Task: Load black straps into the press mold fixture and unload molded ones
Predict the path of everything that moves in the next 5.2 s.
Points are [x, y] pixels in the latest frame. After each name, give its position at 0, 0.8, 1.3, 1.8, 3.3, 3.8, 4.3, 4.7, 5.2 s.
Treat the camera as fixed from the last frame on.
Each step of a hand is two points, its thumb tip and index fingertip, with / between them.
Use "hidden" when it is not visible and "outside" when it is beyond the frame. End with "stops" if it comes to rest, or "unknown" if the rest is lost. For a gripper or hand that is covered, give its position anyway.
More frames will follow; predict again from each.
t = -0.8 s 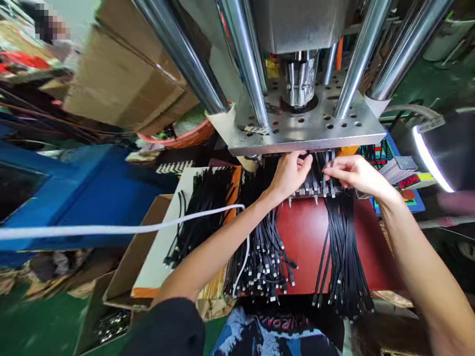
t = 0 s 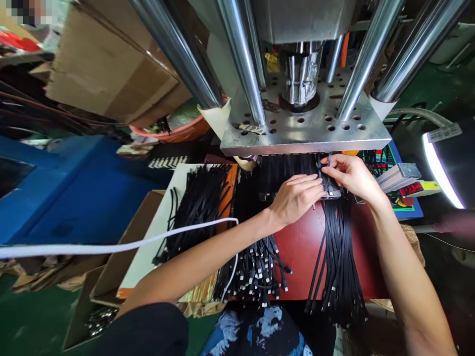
pair of black straps: [325, 175] [323, 166] [321, 173] [319, 180] [319, 180] [319, 180] [319, 180] hidden hidden
left hand: [324, 193]/[323, 188] [331, 206]/[330, 179] [325, 158]/[320, 155] [271, 306]/[288, 306] [252, 292]/[256, 295] [255, 290]/[253, 305] [229, 337]/[241, 326] [158, 282]/[165, 266] [135, 267]/[145, 259]
right hand: [321, 169]/[333, 175] [341, 182]/[327, 169] [329, 148]/[321, 139] [338, 194]/[314, 182] [356, 292]/[358, 297] [354, 292]/[351, 303] [303, 317]/[303, 294] [237, 249]/[240, 246] [214, 232]/[218, 235]

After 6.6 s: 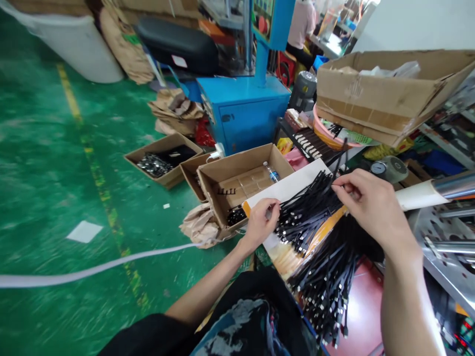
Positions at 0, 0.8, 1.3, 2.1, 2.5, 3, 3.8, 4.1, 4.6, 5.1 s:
small bunch of black straps: hidden hidden hidden [347, 276] [358, 283] [471, 353] hidden hidden hidden hidden
bunch of molded black straps: [413, 281] [413, 281] [413, 281] [413, 281] [413, 281] [413, 281] [413, 281] [413, 281] [413, 281] [408, 267]
left hand: [277, 206]/[280, 206] [281, 208]/[285, 207] [336, 261]/[323, 257] [331, 258]/[325, 257] [331, 258]/[326, 259] [331, 259]/[326, 259] [334, 260]/[332, 251] [337, 259]/[339, 252] [342, 259]/[341, 252] [351, 272]/[348, 263]
right hand: [336, 187]/[333, 189] [353, 272]/[352, 269] [350, 305]/[343, 318] [357, 266]/[350, 270] [366, 269]/[363, 282] outside [348, 309]/[345, 322] [343, 309]/[340, 324] [385, 344]/[375, 335] [437, 275]/[434, 264]

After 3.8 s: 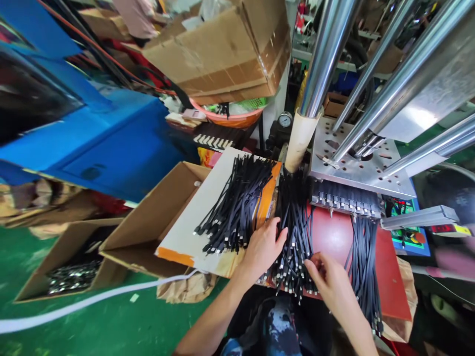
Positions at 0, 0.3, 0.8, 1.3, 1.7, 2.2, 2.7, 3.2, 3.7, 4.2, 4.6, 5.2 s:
bunch of molded black straps: [345, 198] [345, 198] [345, 198] [339, 187] [339, 190] [344, 280] [335, 287] [320, 301] [325, 276] [321, 280] [320, 281] [279, 241]
left hand: [283, 229]/[280, 222] [283, 228]/[284, 219] [286, 224]/[286, 218] [284, 235]/[285, 227] [289, 251]/[295, 240] [334, 317]/[379, 326] [360, 329]/[349, 350] [346, 345]/outside [334, 292]/[343, 285] [340, 297]/[353, 316] [339, 303]/[352, 317] [264, 309]/[283, 322]
right hand: [308, 259]/[313, 269] [302, 264]/[307, 275] [341, 261]/[338, 257] [353, 180]/[352, 172] [363, 186]/[359, 182] [386, 269]/[376, 268] [473, 341]/outside [354, 298]/[343, 303] [351, 287]/[352, 297] [352, 286]/[345, 291] [348, 276]/[338, 294] [271, 228]/[264, 232]

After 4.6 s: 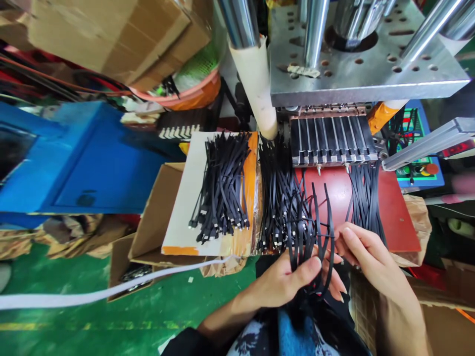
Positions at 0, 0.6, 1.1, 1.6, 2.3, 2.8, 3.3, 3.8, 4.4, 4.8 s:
bunch of molded black straps: [312, 242] [259, 215] [221, 187] [221, 187] hidden hidden hidden hidden hidden hidden
pair of black straps: hidden hidden hidden hidden [322, 224] [331, 226] [335, 244] [339, 232] [327, 218] [303, 182]
left hand: [326, 263]/[347, 269] [244, 286]/[274, 289] [204, 258]/[200, 231] [255, 252]/[259, 232] [321, 227]/[329, 227] [334, 241]/[337, 248] [347, 255]/[352, 262] [350, 232]/[346, 209] [348, 214]/[332, 212] [301, 141]/[299, 146]
right hand: [339, 231]/[333, 249] [235, 206]/[239, 211] [260, 181]/[267, 170] [313, 224]/[317, 228] [337, 245]/[347, 255] [347, 246]/[350, 254] [345, 275]/[339, 266] [337, 241]/[336, 252] [325, 224]/[326, 233] [305, 230]/[318, 241]

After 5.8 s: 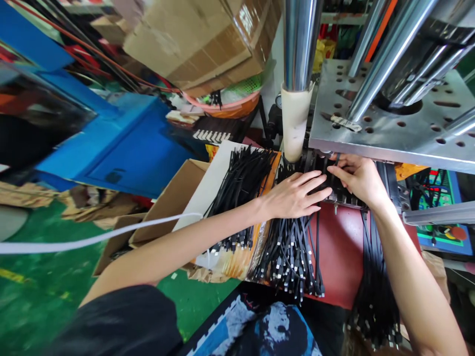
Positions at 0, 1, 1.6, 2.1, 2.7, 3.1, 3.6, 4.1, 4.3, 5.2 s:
pair of black straps: hidden hidden [326, 288] [349, 271] [359, 290] [366, 294] [372, 293] [338, 239] [348, 202] [346, 171]
left hand: [318, 206]/[328, 191] [328, 157]/[329, 155] [326, 290]/[328, 266] [362, 288]/[354, 294] [367, 300]/[369, 314] [361, 301]/[363, 280] [377, 281]/[372, 277] [347, 188]/[343, 190] [330, 161]/[330, 162] [343, 216]/[348, 194]
right hand: [325, 166]/[328, 164] [348, 157]/[338, 148] [336, 298]/[343, 312] [367, 282]/[372, 290] [354, 322]/[348, 309] [353, 295]/[351, 311] [354, 291]/[352, 288] [327, 284]/[332, 300] [354, 227]/[364, 242] [360, 177]/[353, 169]

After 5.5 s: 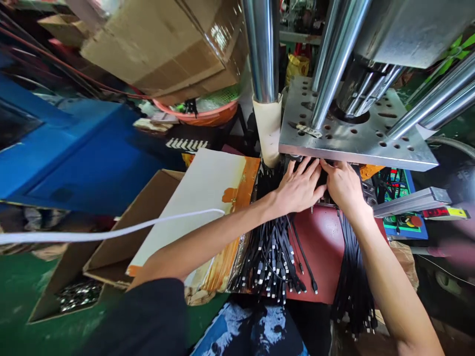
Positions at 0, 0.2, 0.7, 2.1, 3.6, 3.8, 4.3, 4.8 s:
pair of black straps: hidden hidden hidden [340, 275] [339, 227] [334, 181] [337, 180] [340, 173]
left hand: [324, 189]/[324, 169] [321, 167]/[318, 162] [299, 317]/[308, 300] [350, 281]/[349, 277] [334, 180]/[330, 187] [326, 171]/[325, 162] [330, 213]/[339, 199] [344, 211]/[340, 183]
right hand: [333, 176]/[322, 165] [329, 158]/[323, 152] [317, 275]/[316, 281] [334, 284]/[334, 297] [332, 258]/[337, 272] [341, 189]/[347, 200] [335, 174]/[333, 172] [352, 189]/[338, 176]

